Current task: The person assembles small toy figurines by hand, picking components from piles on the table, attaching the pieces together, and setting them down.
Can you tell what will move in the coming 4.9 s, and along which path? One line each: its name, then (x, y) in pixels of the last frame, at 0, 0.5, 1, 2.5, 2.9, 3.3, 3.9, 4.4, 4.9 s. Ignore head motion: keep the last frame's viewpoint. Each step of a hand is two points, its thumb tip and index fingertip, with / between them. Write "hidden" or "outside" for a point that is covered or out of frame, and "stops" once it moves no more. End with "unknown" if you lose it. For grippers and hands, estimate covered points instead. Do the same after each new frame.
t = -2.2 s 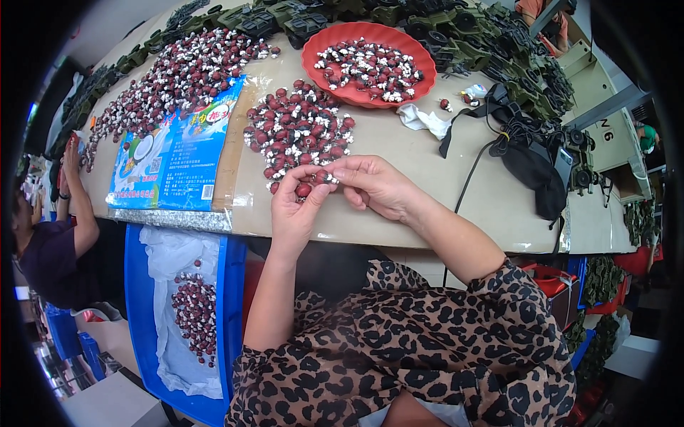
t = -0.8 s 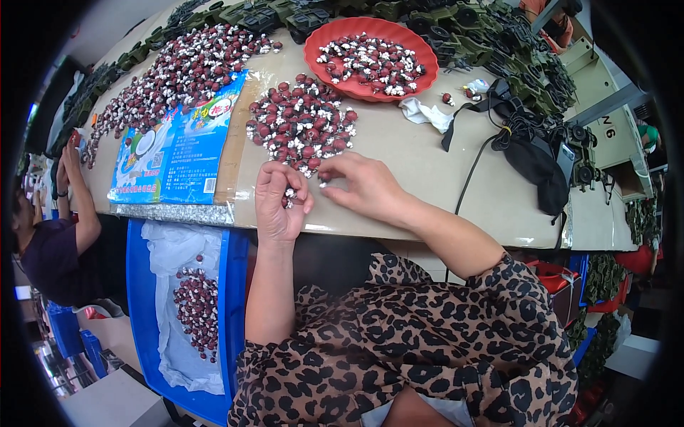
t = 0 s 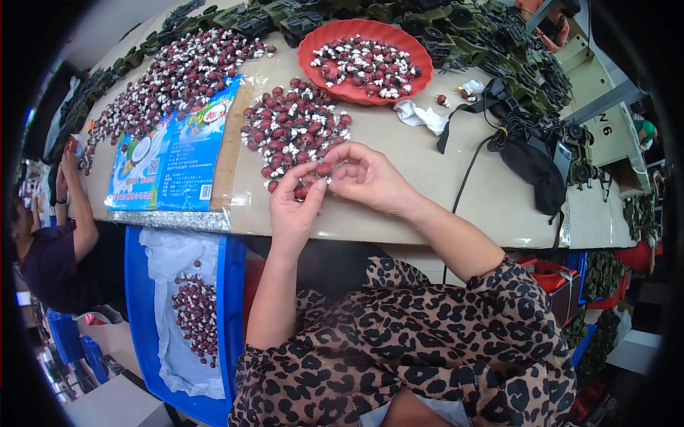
red and white toy figurine: (324, 172) (323, 171) (325, 167) (283, 176) hidden hidden hidden hidden hidden
red and white toy figurine: hidden hidden hidden (332, 149) (332, 151) (335, 160) (329, 174) (323, 169) (323, 170)
handful of red and white figurines: (301, 192) (301, 190) (300, 190) (285, 196) (283, 190) (288, 191) (297, 191) stops
left hand: (325, 184)/(319, 166) (324, 183)/(320, 170) (324, 183)/(316, 162) (284, 177)/(287, 161) (297, 178)/(301, 165) (309, 178)/(311, 165) (322, 181)/(322, 169) (316, 181)/(313, 161) (318, 181)/(313, 163)
right hand: (332, 186)/(328, 165) (332, 180)/(325, 165) (340, 162)/(329, 163) (343, 155)/(334, 156) (336, 161)/(338, 139) (337, 174)/(338, 156) (334, 188)/(334, 166) (333, 176)/(330, 162) (337, 168)/(323, 169)

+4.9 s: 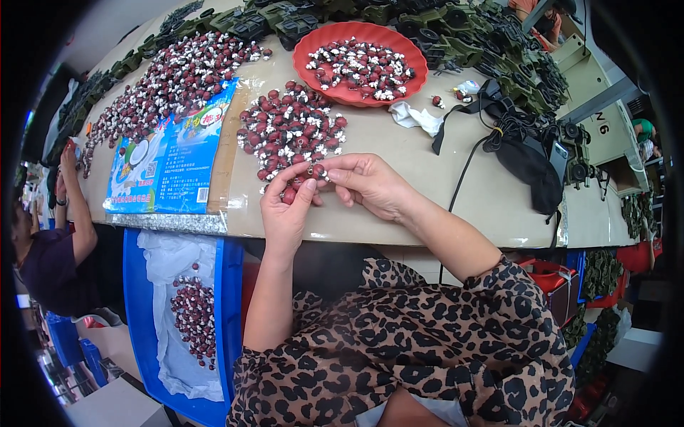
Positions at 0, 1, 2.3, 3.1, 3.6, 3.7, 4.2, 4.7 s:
red and white toy figurine: hidden hidden (337, 147) (315, 167) stops
handful of red and white figurines: (291, 193) (256, 214) hidden hidden hidden hidden hidden hidden
left hand: (314, 183)/(309, 165) (244, 212)/(245, 187) (178, 244)/(163, 235) (313, 174)/(312, 153) (315, 175)/(316, 154) stops
right hand: (332, 170)/(319, 171) (343, 153)/(338, 146) (343, 157)/(342, 141) (324, 177)/(321, 164) (333, 164)/(321, 172) (333, 165)/(322, 174) (334, 161)/(328, 179) (332, 167)/(318, 176)

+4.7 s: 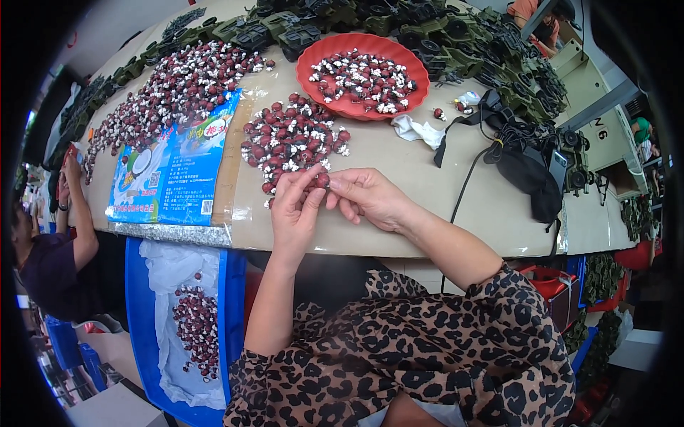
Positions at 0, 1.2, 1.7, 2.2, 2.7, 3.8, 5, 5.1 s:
left hand: (322, 191)/(320, 168) (320, 190)/(325, 169) (318, 188)/(323, 170) (334, 198)/(322, 170) (330, 201)/(318, 176) (286, 186)/(290, 177) (316, 191)/(315, 175) (320, 193)/(316, 176)
right hand: (335, 181)/(321, 190) (333, 188)/(320, 188) (330, 186)/(323, 200) (329, 186)/(325, 204) (330, 180)/(328, 196) (331, 171)/(333, 165) (327, 195)/(323, 181) (327, 196)/(328, 178)

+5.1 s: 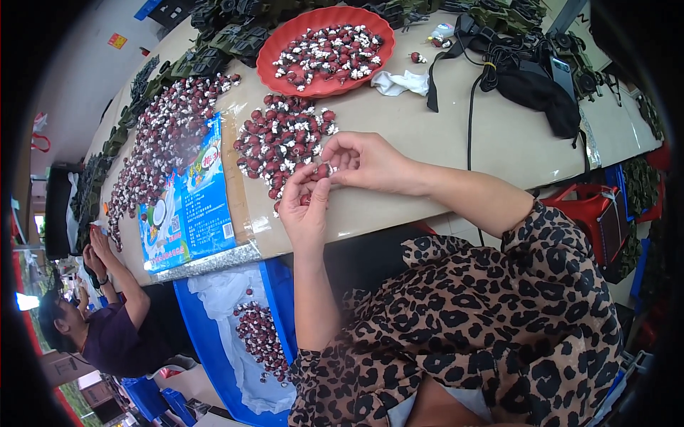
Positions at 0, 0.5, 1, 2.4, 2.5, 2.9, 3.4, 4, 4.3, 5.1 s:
red and white toy figurine: (324, 170) (320, 172) (300, 185) hidden hidden hidden hidden hidden hidden hidden
left hand: (323, 180)/(315, 165) (321, 180)/(312, 160) (289, 185)/(289, 174) (319, 179)/(317, 167) (320, 178)/(319, 167) (320, 177)/(321, 167) (321, 178)/(321, 166) (324, 180)/(320, 167) (328, 183)/(321, 168) (335, 185)/(328, 174)
right hand: (331, 181)/(327, 163) (332, 182)/(327, 164) (330, 156)/(332, 143) (332, 178)/(327, 172) (333, 178)/(329, 171) (334, 177)/(333, 170) (335, 178)/(335, 172) (334, 175)/(332, 171) (334, 175)/(331, 173) (339, 179)/(337, 176)

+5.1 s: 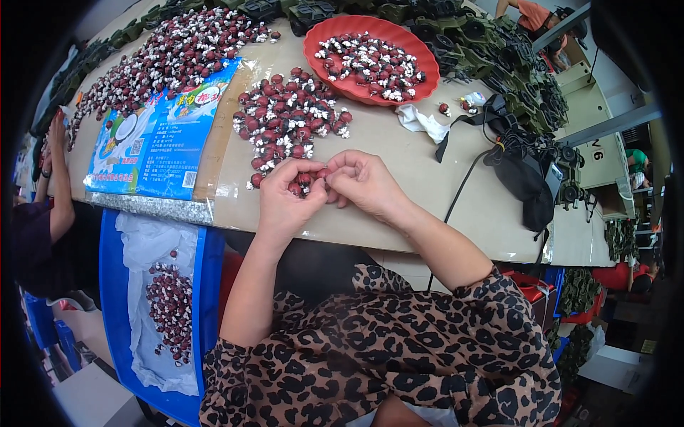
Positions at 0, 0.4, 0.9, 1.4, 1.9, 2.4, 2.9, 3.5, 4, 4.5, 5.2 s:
red and white toy figurine: (323, 174) (321, 174) (364, 97) hidden hidden hidden hidden hidden hidden hidden hidden
red and white toy figurine: hidden hidden hidden (345, 120) (336, 157) (329, 158) (324, 167) (323, 167) (321, 169) (310, 168) hidden
red and white toy figurine: hidden hidden hidden hidden hidden (348, 135) (348, 135) (348, 135) (348, 135) (348, 135) (329, 153)
handful of red and white figurines: (299, 185) (298, 185) (291, 179) (231, 164) (290, 183) (295, 181) (299, 182) (296, 183) (294, 184) (286, 183) (285, 183)
left hand: (322, 183)/(321, 169) (320, 183)/(318, 170) (315, 174)/(316, 158) (223, 144)/(228, 130) (309, 171)/(314, 157) (316, 175)/(313, 152) (323, 177)/(320, 156) (320, 179)/(317, 159) (319, 177)/(316, 160) (308, 174)/(311, 155) (312, 180)/(312, 166)
right hand: (329, 179)/(326, 176) (326, 181)/(325, 177) (366, 109)/(360, 109) (355, 135)/(354, 117) (345, 164)/(342, 152) (337, 165)/(329, 159) (335, 173)/(323, 166) (331, 177)/(326, 164) (331, 178)/(328, 166) (335, 163)/(336, 156) (337, 160)/(328, 147)

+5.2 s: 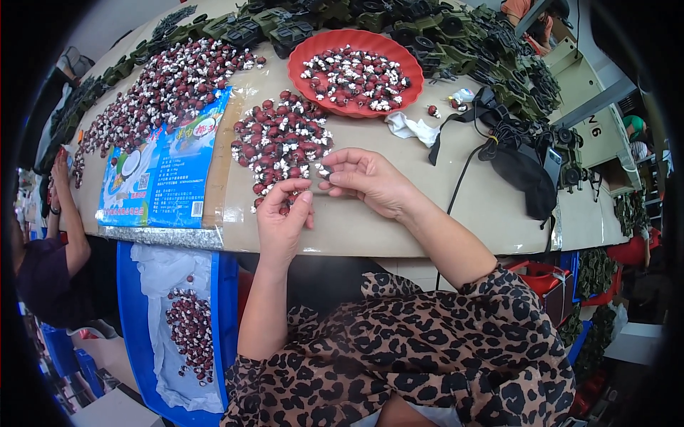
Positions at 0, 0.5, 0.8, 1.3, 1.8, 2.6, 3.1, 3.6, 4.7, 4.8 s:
red and white toy figurine: (324, 171) (318, 184) (314, 188) (315, 194) (316, 194) (315, 187) (314, 186) (303, 190) hidden hidden
left hand: (311, 198)/(310, 185) (316, 195)/(315, 179) (307, 192)/(310, 179) (306, 192)/(312, 181) (309, 190)/(313, 184) (316, 197)/(313, 179) (315, 197)/(310, 178) (297, 195)/(298, 179) (315, 194)/(313, 183) (311, 193)/(310, 183)
right hand: (333, 176)/(324, 165) (333, 173)/(327, 185) (330, 184)/(326, 199) (326, 197)/(321, 209) (326, 198)/(321, 211) (326, 196)/(328, 193) (328, 196)/(333, 187) (330, 174)/(335, 163) (335, 173)/(328, 175) (334, 173)/(327, 177)

